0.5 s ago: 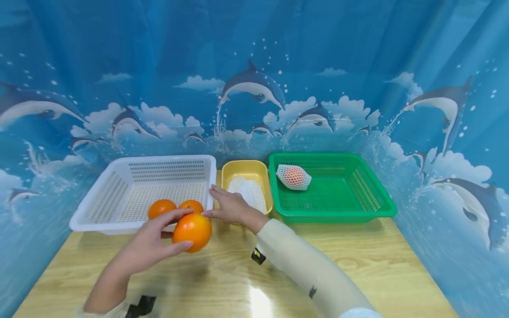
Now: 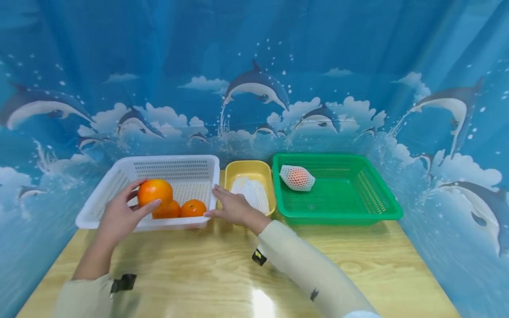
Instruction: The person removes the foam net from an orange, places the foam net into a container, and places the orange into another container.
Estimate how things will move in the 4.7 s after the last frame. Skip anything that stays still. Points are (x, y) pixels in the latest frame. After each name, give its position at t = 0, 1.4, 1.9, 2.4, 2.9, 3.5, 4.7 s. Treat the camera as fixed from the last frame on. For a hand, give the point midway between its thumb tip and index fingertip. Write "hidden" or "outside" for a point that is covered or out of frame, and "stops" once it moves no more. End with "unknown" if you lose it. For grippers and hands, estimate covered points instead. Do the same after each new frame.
orange: (155, 195) (142, 208) stops
left hand: (152, 189) (145, 205) (146, 206) (146, 203) (146, 201) (147, 191) (193, 189)

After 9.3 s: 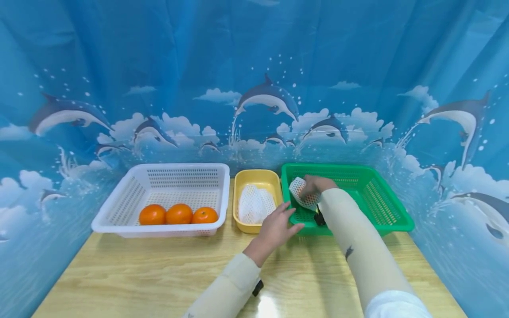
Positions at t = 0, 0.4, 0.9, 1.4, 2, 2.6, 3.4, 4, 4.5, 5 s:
orange: (306, 192) (305, 189) (304, 190) (302, 186) (284, 197) (265, 216) (257, 250) (257, 257) stops
white foam net: (304, 192) (303, 189) (304, 190) (302, 186) (284, 198) (265, 217) (258, 252) (257, 258) stops
left hand: (298, 217) (299, 217) (298, 213) (288, 192) (282, 191) (264, 213) (254, 245) (255, 253) stops
right hand: (302, 186) (301, 182) (303, 185) (302, 184) (285, 196) (265, 216) (254, 251) (254, 257) (256, 255) (252, 260)

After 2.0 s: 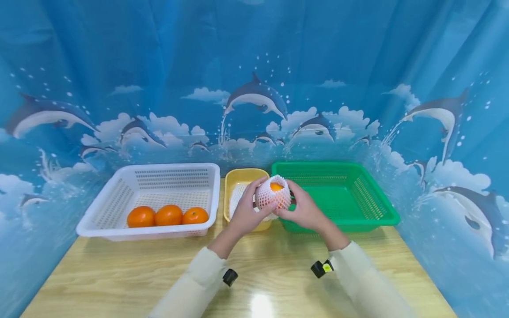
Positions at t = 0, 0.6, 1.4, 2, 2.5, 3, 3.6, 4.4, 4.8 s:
orange: (274, 195) (255, 215) (248, 249) (247, 256) stops
white foam net: (273, 196) (255, 215) (248, 250) (247, 256) stops
left hand: (271, 189) (254, 211) (245, 244) (246, 252) (246, 253) stops
right hand: (274, 194) (255, 215) (245, 250) (245, 256) (247, 254) (243, 259) (246, 258) (245, 257) (242, 262)

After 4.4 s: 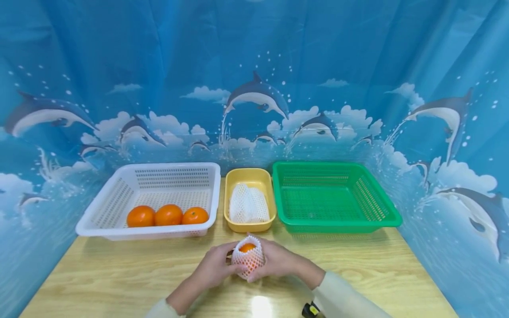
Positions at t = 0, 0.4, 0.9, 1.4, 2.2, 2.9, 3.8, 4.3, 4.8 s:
right hand: (244, 258) (242, 262) (246, 262) (247, 262) (245, 264) (249, 261) (243, 267) (251, 265) (252, 265)

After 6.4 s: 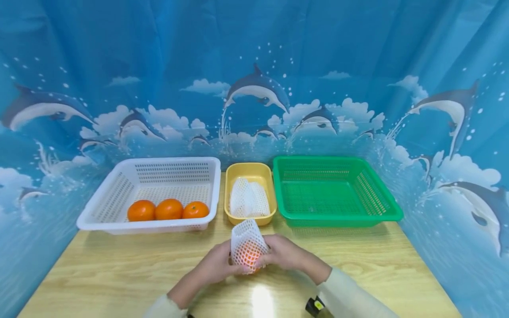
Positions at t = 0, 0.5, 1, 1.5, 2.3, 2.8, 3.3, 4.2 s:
white foam net: (248, 245) (246, 245) (247, 243) (247, 242) (244, 241) (245, 239) (245, 238) (245, 234)
left hand: (249, 257) (244, 262) (244, 257) (247, 257) (240, 258) (241, 255) (245, 253) (240, 250)
right hand: (251, 259) (245, 260) (244, 261) (249, 259) (242, 256) (243, 257) (246, 252) (245, 249)

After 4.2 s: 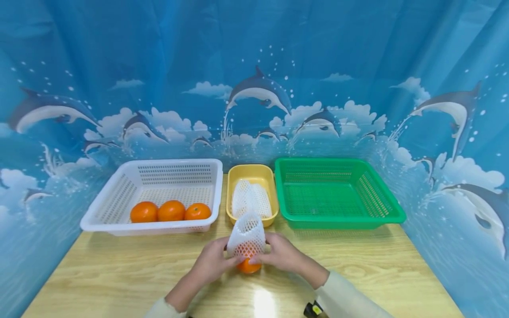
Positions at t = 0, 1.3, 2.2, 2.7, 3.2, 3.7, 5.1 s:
white foam net: (247, 236) (248, 234) (243, 236) (247, 235) (252, 219) (252, 196) (252, 190)
right hand: (247, 251) (249, 246) (251, 239) (253, 237) (258, 224) (259, 204) (258, 193)

